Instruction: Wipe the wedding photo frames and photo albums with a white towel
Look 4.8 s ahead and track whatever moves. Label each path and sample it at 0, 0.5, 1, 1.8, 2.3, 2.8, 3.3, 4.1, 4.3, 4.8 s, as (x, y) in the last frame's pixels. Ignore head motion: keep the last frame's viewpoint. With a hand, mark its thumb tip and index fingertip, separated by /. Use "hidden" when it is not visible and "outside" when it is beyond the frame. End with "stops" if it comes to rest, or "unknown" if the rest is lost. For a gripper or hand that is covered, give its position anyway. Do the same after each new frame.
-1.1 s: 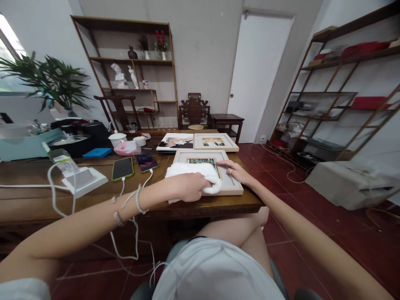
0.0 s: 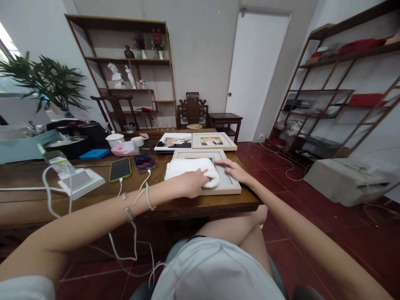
folded white towel: (192, 172) (196, 161) (196, 162) (195, 179) (173, 139) (177, 154) (176, 176) (178, 171) (180, 181) (201, 174)
left hand: (199, 187)/(208, 185) (200, 173)/(211, 172) (203, 175)/(212, 171) (198, 186)/(205, 191) (176, 152)/(185, 151) (179, 163)/(186, 164) (177, 191)/(189, 190) (194, 188)/(193, 188) (200, 193)/(202, 193) (219, 188)/(219, 190)

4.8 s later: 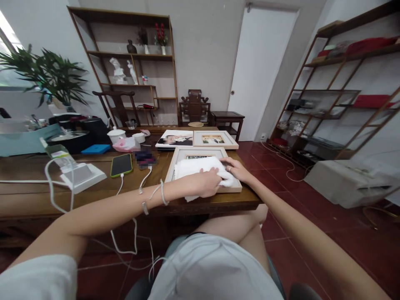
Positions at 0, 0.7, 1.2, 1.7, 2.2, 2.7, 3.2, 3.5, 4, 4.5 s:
folded white towel: (202, 172) (180, 146) (177, 173) (207, 149) (190, 148) (180, 147) (181, 171) (184, 148) (189, 175) (189, 149)
left hand: (219, 186)/(219, 188) (178, 155)/(185, 156) (183, 185)/(189, 188) (210, 157)/(217, 158) (193, 157)/(197, 159) (182, 155)/(189, 156) (186, 186)/(198, 184) (189, 160)/(196, 157) (193, 190)/(205, 193) (198, 160)/(204, 157)

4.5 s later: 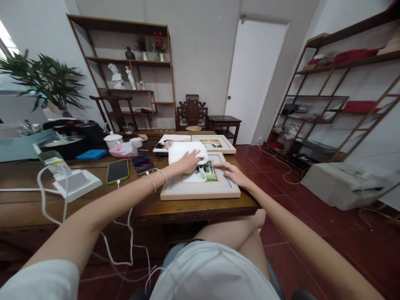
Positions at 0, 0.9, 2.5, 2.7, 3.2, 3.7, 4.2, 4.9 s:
folded white towel: (187, 154) (192, 157) (178, 137) (176, 144) (178, 163) (173, 142) (176, 157) (175, 156)
left hand: (195, 165)/(201, 162) (202, 169)/(206, 167) (177, 146)/(183, 144) (179, 153)/(185, 153) (180, 175)/(186, 174) (176, 154)/(180, 154) (178, 164)/(185, 163) (177, 164)/(183, 164)

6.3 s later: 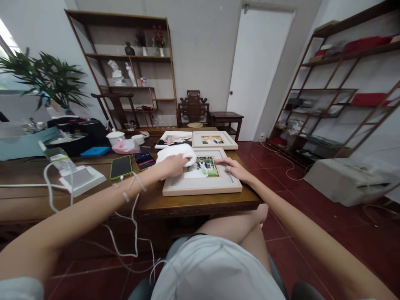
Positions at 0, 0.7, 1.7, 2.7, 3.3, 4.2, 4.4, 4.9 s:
folded white towel: (176, 157) (179, 179) hidden (174, 149) (183, 171) (184, 171) (188, 178) (186, 150)
left hand: (180, 166)/(186, 163) (185, 195)/(195, 191) unknown

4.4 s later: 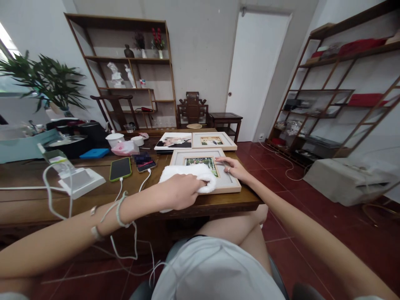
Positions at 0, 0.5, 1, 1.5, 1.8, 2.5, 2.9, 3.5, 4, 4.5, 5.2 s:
folded white towel: (188, 179) (186, 152) (193, 183) (191, 154) (192, 173) (193, 156) (197, 175) (205, 163) (188, 166) (179, 150) (176, 168)
left hand: (196, 191)/(201, 191) (195, 161)/(200, 158) (199, 197)/(208, 199) (196, 163)/(205, 160) (197, 184)/(205, 188) (200, 166)/(207, 166) (205, 187)/(211, 188) (213, 176)/(220, 178) (191, 165)/(194, 162) (179, 160)/(188, 158) (177, 181)/(189, 177)
right hand: (227, 171)/(216, 162) (226, 171)/(216, 164) (226, 171)/(216, 164) (227, 170)/(216, 164) (226, 171)/(216, 164) (226, 171)/(216, 163) (227, 171)/(216, 164) (226, 158)/(220, 153) (225, 170)/(215, 165) stops

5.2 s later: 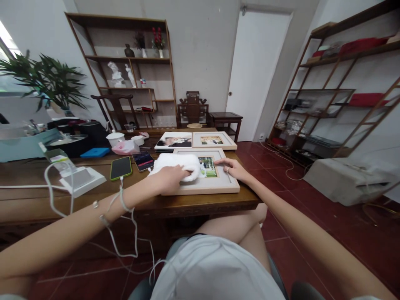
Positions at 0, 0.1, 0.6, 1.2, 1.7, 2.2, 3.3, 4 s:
folded white towel: (176, 167) (176, 158) (173, 163) (175, 153) (176, 175) (179, 152) (194, 172) (198, 149)
left hand: (177, 180)/(189, 176) (180, 167)/(188, 163) (178, 172)/(186, 175) (182, 164)/(189, 160) (181, 186)/(190, 190) (185, 164)/(194, 158) (204, 187)/(211, 185) (201, 156)/(208, 153)

